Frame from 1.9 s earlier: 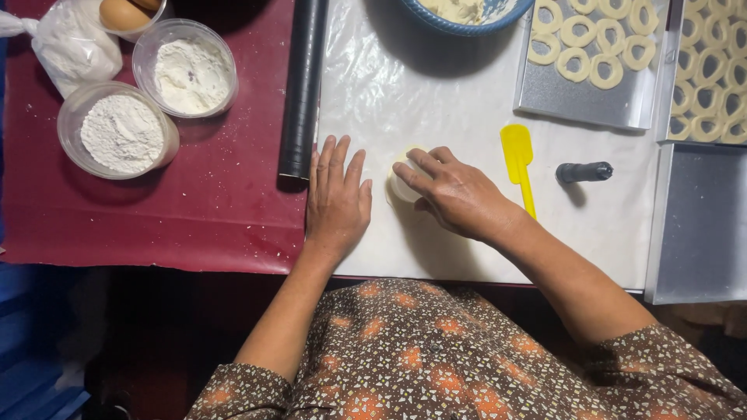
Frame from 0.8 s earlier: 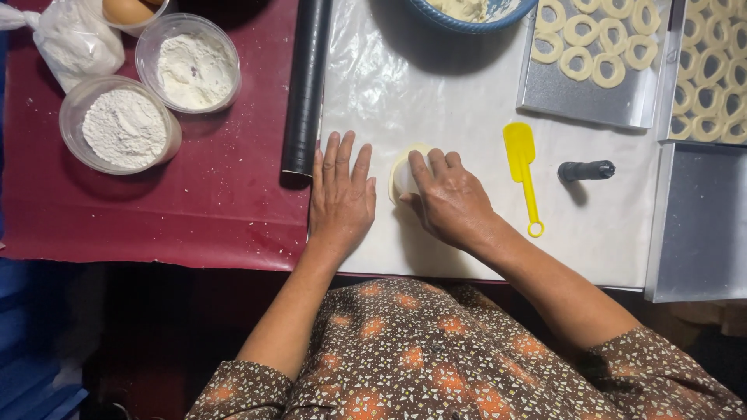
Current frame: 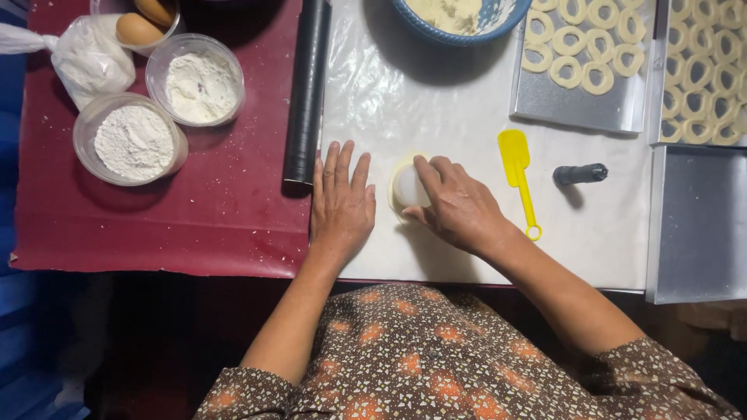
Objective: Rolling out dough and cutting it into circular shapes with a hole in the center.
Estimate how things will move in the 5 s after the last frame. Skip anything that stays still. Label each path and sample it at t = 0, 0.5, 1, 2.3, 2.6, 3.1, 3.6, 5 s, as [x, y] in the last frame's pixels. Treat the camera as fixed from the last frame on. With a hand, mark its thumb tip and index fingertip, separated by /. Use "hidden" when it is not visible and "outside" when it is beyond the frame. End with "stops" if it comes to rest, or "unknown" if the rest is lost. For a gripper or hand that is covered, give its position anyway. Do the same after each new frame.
translucent white plastic cup: [411, 187] [409, 184] [411, 186] [418, 186] [415, 184] [460, 184] [600, 220] [605, 209]
small black cylindrical cutter: [580, 174] [580, 174] [580, 174] [580, 174] [580, 174] [580, 174] [580, 174] [440, 177]
right hand: [410, 217]/[422, 158] [409, 207]/[425, 156] [431, 205]/[404, 163] [416, 212]/[415, 151] [431, 204]/[411, 159] [469, 215]/[451, 160] [587, 233]/[625, 199] [446, 184]/[447, 160]

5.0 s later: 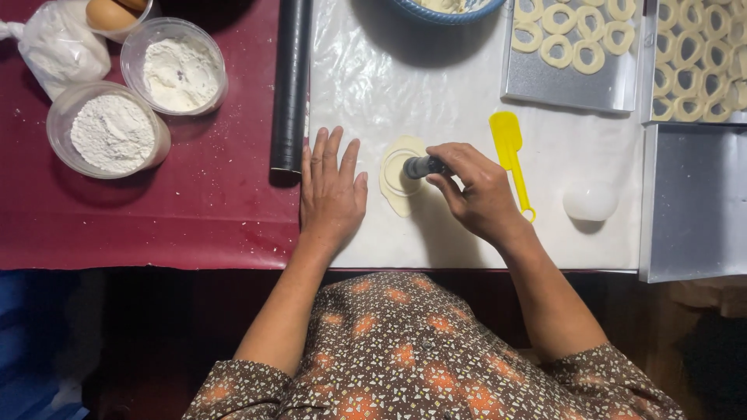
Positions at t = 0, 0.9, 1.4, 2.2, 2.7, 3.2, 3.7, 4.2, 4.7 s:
small black cylindrical cutter: [425, 167] [416, 168] [418, 168] [414, 167] [413, 168] [415, 164] [415, 166] [422, 168] [573, 152]
right hand: [430, 175]/[431, 150] [423, 180]/[414, 155] [415, 177]/[421, 158] [416, 172]/[417, 156] [420, 171]/[413, 153] [414, 168]/[421, 151] [416, 171]/[423, 157] [436, 173]/[424, 150] [581, 158]/[589, 139]

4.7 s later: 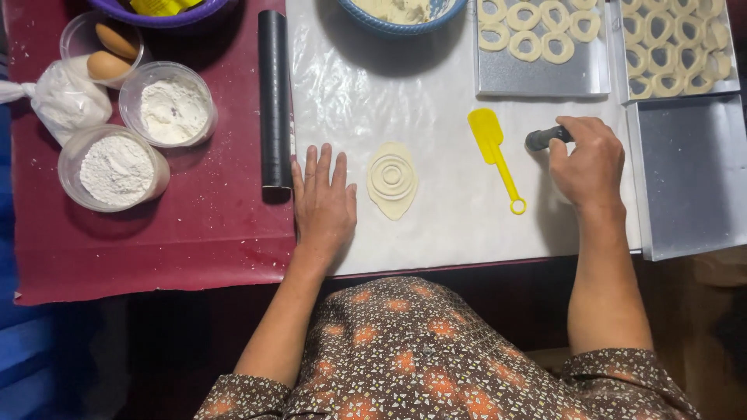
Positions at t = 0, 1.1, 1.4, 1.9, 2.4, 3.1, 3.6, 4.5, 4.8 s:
dough trimmings: [393, 208] [392, 217] [391, 216] [401, 213] [393, 217] [393, 227] [390, 223] [393, 225] [396, 230]
left hand: [355, 187]/[342, 154] [380, 154]/[374, 156] [378, 154]/[376, 150] [390, 233]/[392, 221] [378, 218]/[363, 188] [392, 242]/[386, 200] [396, 238]/[392, 220] [397, 241]/[396, 214] [397, 240]/[392, 229]
right hand: [556, 143]/[561, 124] [401, 158]/[401, 153] [400, 161]/[397, 155] [423, 229]/[417, 219] [408, 213]/[412, 197] [405, 232]/[404, 219] [403, 186]/[402, 179] [396, 185]/[401, 183] [397, 193]/[400, 186]

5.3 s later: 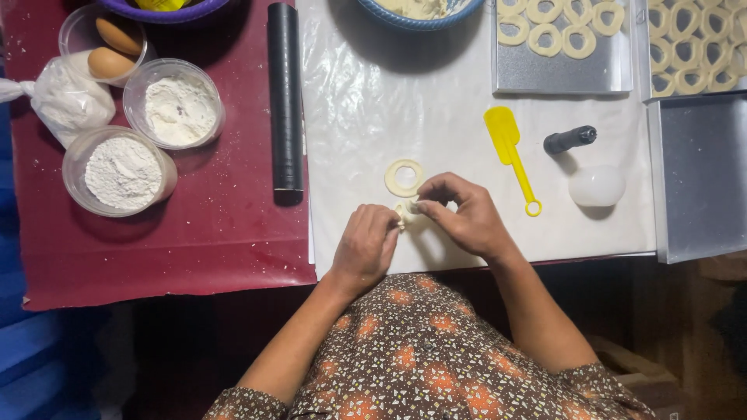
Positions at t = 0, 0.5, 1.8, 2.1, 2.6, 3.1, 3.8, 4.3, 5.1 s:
yellow plastic spatula: [510, 149] [510, 149] [510, 149] [510, 149] [500, 145] [484, 171] [448, 186] [439, 163] [441, 171]
dough trimmings: [402, 217] hidden [385, 218] hidden hidden hidden hidden hidden hidden
left hand: [397, 230]/[394, 219] [398, 218]/[396, 194] [377, 222]/[388, 200] [395, 230]/[397, 203] [339, 174]/[347, 153] [368, 188]/[357, 139] [390, 212]/[359, 155] stops
right hand: [421, 205]/[420, 197] [398, 222]/[389, 216] [402, 229]/[401, 216] [401, 224]/[399, 216] [502, 169]/[515, 144] [497, 187]/[505, 151] [455, 200]/[456, 170] [449, 179]/[451, 150] [454, 182]/[451, 154]

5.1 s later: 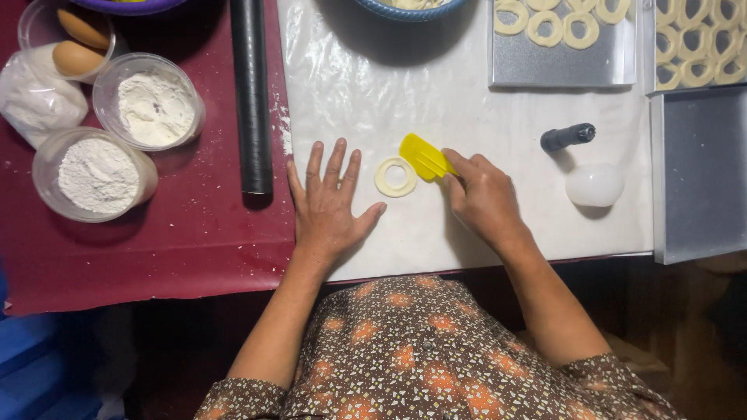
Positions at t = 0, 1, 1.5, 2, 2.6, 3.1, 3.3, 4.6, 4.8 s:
yellow plastic spatula: [438, 166] [422, 144] [442, 189] [438, 202] [454, 213] [428, 225] [407, 229] [393, 232] [415, 244]
left hand: [382, 209]/[356, 152] [381, 211]/[355, 155] [381, 209]/[355, 154] [385, 208]/[360, 152] [387, 211]/[360, 155] [363, 209]/[359, 157] [359, 210]/[356, 157] [352, 206]/[351, 155] [354, 206]/[352, 156]
right hand: [451, 178]/[449, 148] [444, 154]/[425, 133] [450, 209]/[452, 178] [441, 223]/[449, 193] [495, 239]/[461, 212] [462, 242]/[433, 220] [440, 258]/[412, 223] [404, 265]/[400, 228] [431, 278]/[423, 242]

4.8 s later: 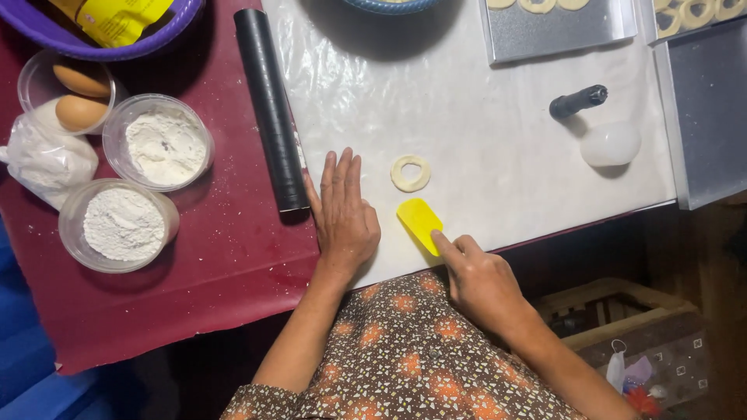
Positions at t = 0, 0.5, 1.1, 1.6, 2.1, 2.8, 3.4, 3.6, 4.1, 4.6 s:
yellow plastic spatula: [430, 236] [423, 209] [429, 203] [428, 184] [474, 190] [650, 143] [640, 80] [632, 80] [627, 89] [627, 103]
round dough ring: [410, 173] [410, 172] [414, 174] [412, 156] [468, 161] [669, 102] [631, 47] [624, 43] [610, 44] [604, 45]
left hand: [362, 206]/[354, 156] [361, 205]/[355, 158] [362, 205]/[358, 160] [358, 201]/[367, 164] [385, 209]/[401, 189] [604, 67]/[599, 94] [586, 31]/[591, 27] [588, 26]/[593, 19] [602, 22]/[608, 18] [593, 26]/[607, 25]
right hand: [449, 266]/[437, 231] [440, 241]/[433, 209] [445, 234]/[434, 201] [443, 211]/[432, 180] [498, 222]/[486, 186] [679, 178]/[668, 137] [652, 106]/[646, 84] [643, 102]/[635, 84] [642, 111]/[638, 92] [639, 128]/[636, 109]

